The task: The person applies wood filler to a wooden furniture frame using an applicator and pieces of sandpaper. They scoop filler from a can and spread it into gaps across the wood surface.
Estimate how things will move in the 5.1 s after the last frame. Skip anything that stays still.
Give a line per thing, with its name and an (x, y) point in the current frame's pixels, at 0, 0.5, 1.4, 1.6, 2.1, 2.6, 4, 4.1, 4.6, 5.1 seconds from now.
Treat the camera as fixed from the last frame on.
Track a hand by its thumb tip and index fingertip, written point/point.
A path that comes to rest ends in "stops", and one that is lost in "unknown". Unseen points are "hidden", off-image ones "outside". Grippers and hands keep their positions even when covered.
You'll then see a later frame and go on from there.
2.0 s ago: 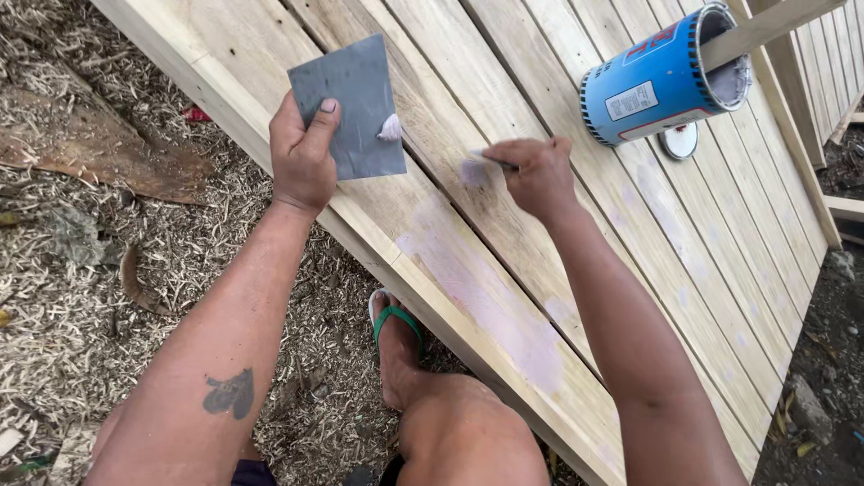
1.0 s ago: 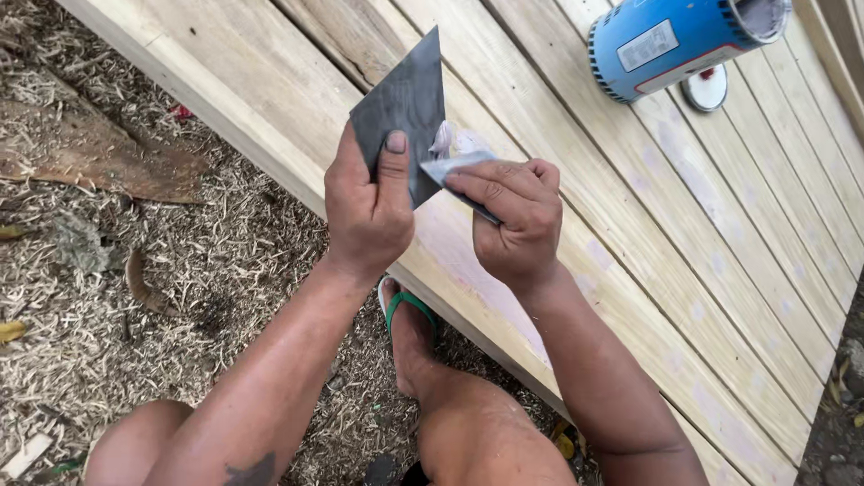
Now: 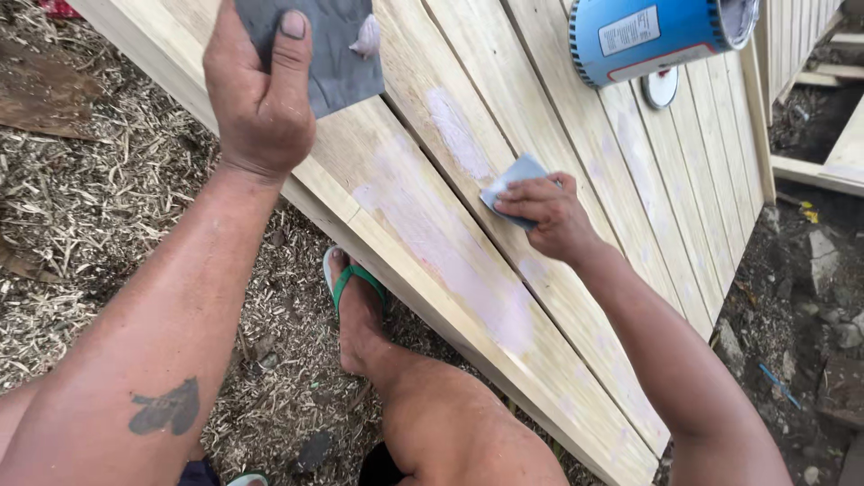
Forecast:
large gray metal scraper plate: (317, 40) (352, 43) (391, 261) (178, 319) outside outside outside outside outside (252, 11)
small gray metal filler applicator: (514, 190) (477, 94) (556, 312) (374, 331) (205, 201) outside (466, 197) (507, 176) (511, 204) (554, 244)
left hand: (296, 14)/outside (324, 8)/(333, 14) (348, 243)/(374, 202) (97, 321)/(132, 248) outside outside outside outside outside (236, 7)/outside
right hand: (529, 216)/(501, 211) (515, 104)/(485, 101) (603, 280)/(579, 180) (411, 278)/(299, 95) (181, 175)/(171, 132) (10, 326)/outside (474, 216)/(452, 209) (501, 175)/(487, 167) (520, 233)/(496, 223) (556, 266)/(534, 256)

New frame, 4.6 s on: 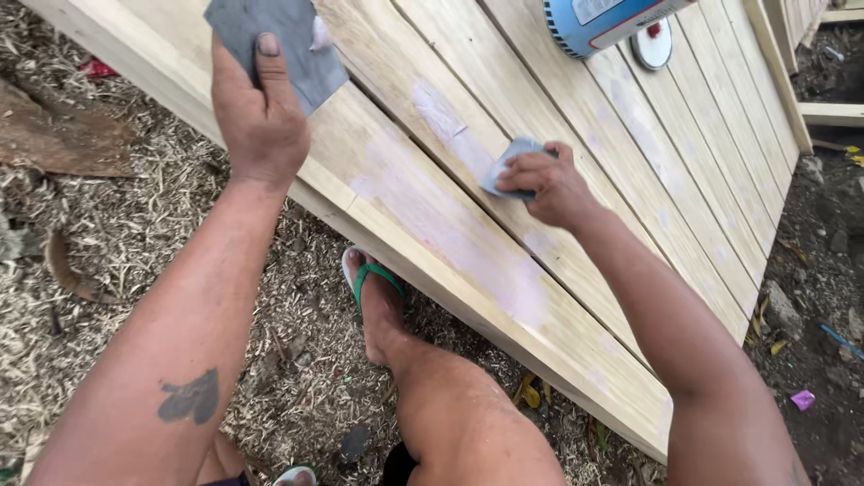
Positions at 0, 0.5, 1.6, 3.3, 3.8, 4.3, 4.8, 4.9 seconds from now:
large gray metal scraper plate: (281, 43) (290, 60) (307, 74) hidden hidden outside outside outside
small gray metal filler applicator: (514, 169) (560, 195) (536, 202) outside outside (326, 25) outside (331, 3)
left hand: (271, 42)/(255, 8) (282, 60)/(265, 27) (267, 49)/(286, 59) unknown
right hand: (528, 192)/(505, 188) (566, 214)/(545, 210) (554, 224)/(527, 219) outside outside (342, 48)/(311, 41) outside (365, 22)/(311, 11)

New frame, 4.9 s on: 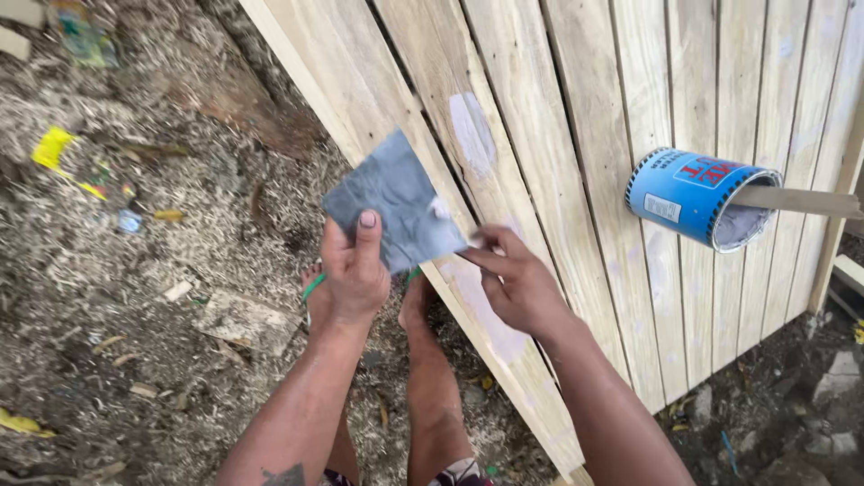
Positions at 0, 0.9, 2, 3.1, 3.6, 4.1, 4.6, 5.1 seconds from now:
large gray metal scraper plate: (393, 205) (600, 256) (415, 102) (309, 32) (342, 2) outside (449, 29) (662, 163)
small gray metal filler applicator: (481, 251) (637, 285) (572, 218) (602, 211) (578, 225) (556, 211) (615, 223) (640, 242)
left hand: (369, 216)/(375, 191) (597, 248)/(601, 219) (411, 97)/(400, 118) (278, 8)/(300, 20) outside outside (448, 22)/(422, 65) (663, 150)/(648, 150)
right hand: (494, 275)/(465, 258) (638, 286)/(647, 271) (569, 232)/(576, 213) (599, 220)/(603, 203) (590, 236)/(575, 223) (565, 220)/(554, 212) (621, 227)/(625, 208) (626, 251)/(635, 226)

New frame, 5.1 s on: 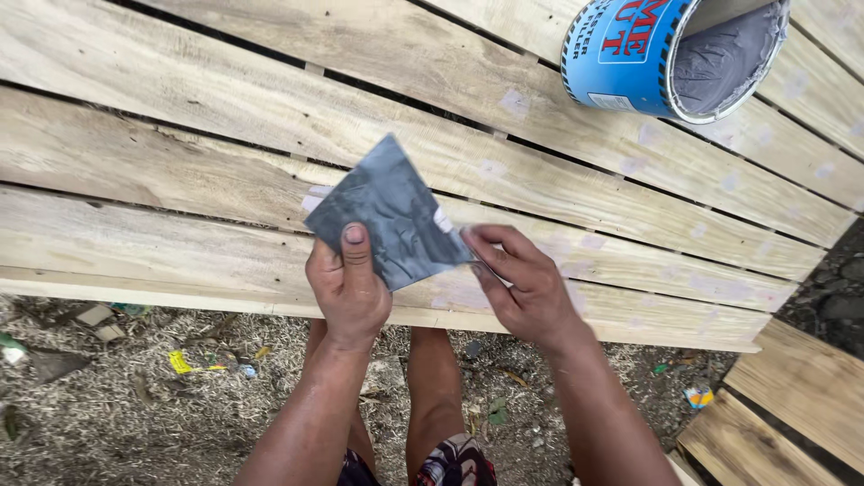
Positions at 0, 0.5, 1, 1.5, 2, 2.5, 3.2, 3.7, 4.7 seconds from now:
large gray metal scraper plate: (387, 216) (507, 230) (456, 185) (526, 51) outside outside outside outside outside
small gray metal filler applicator: (483, 259) (523, 166) (553, 96) (624, 75) (588, 13) outside outside outside outside
blue filler can with wooden stirring stick: (671, 51) (671, 51) (665, 10) outside stops
left hand: (354, 231)/(368, 209) (477, 207)/(482, 194) (419, 161)/(440, 153) (523, 39)/(520, 42) outside outside outside outside outside
right hand: (477, 278)/(454, 259) (526, 190)/(491, 184) (573, 32)/(590, 6) (629, 83)/(635, 64) (584, 11)/(578, 7) outside outside outside outside

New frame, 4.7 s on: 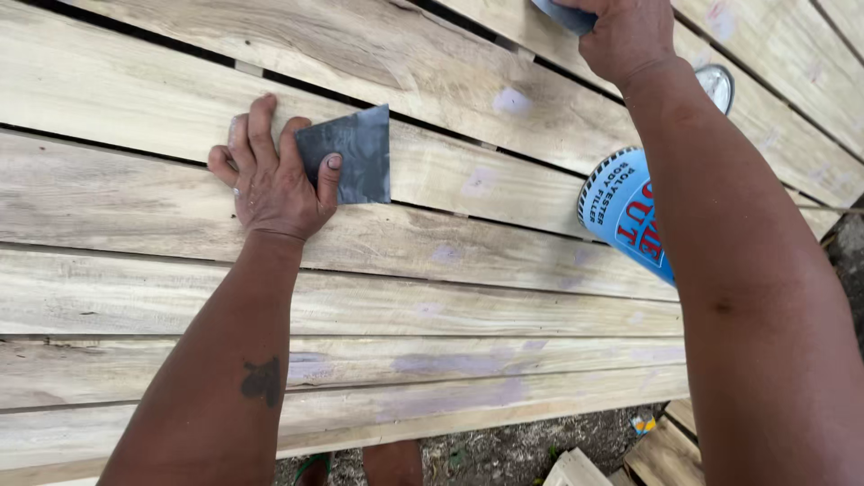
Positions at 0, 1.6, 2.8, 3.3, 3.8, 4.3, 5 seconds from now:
large gray metal scraper plate: (344, 157) (270, 214) outside outside outside outside outside
small gray metal filler applicator: (564, 12) (503, 297) outside outside (110, 333) (123, 327) (132, 358)
left hand: (333, 150)/(304, 121) (227, 229)/(247, 203) outside/(166, 459) outside outside outside outside
right hand: (596, 27)/(567, 2) (520, 318)/(521, 278) (277, 479)/(282, 436) outside (136, 345)/(105, 330) (150, 341)/(115, 330) (151, 354)/(115, 356)

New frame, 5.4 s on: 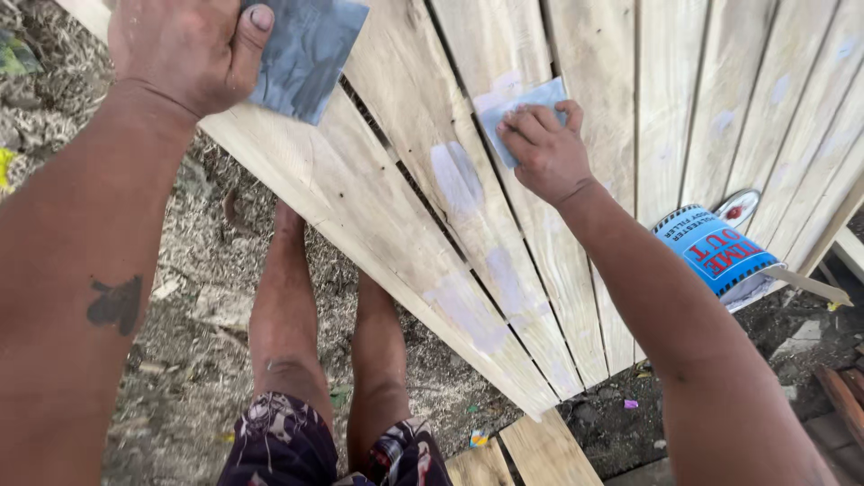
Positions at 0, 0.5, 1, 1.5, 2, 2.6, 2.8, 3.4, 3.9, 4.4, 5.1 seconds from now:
large gray metal scraper plate: (300, 54) (328, 52) (398, 179) (433, 293) (426, 274) (334, 175) (309, 200) (334, 212) (463, 285) (641, 323) (754, 270)
small gray metal filler applicator: (524, 119) (517, 106) (507, 199) (514, 293) (514, 313) (439, 235) (424, 214) (418, 229) (497, 295) (563, 371) (661, 304)
left hand: (244, 25)/(231, 28) (278, 24)/(259, 29) (342, 183)/(360, 162) (391, 270)/(400, 252) (405, 260)/(413, 243) (299, 193)/(314, 158) (276, 212)/(286, 178) (303, 219)/(301, 191) (455, 279)/(449, 247) (647, 322)/(651, 292) (770, 265)/(762, 258)
right hand: (521, 150)/(500, 132) (514, 138)/(508, 111) (499, 218)/(507, 182) (530, 262)/(510, 233) (498, 312)/(494, 304) (437, 235)/(428, 219) (428, 244)/(426, 209) (420, 257)/(423, 224) (496, 307)/(507, 282) (584, 363)/(577, 346) (686, 290)/(705, 279)

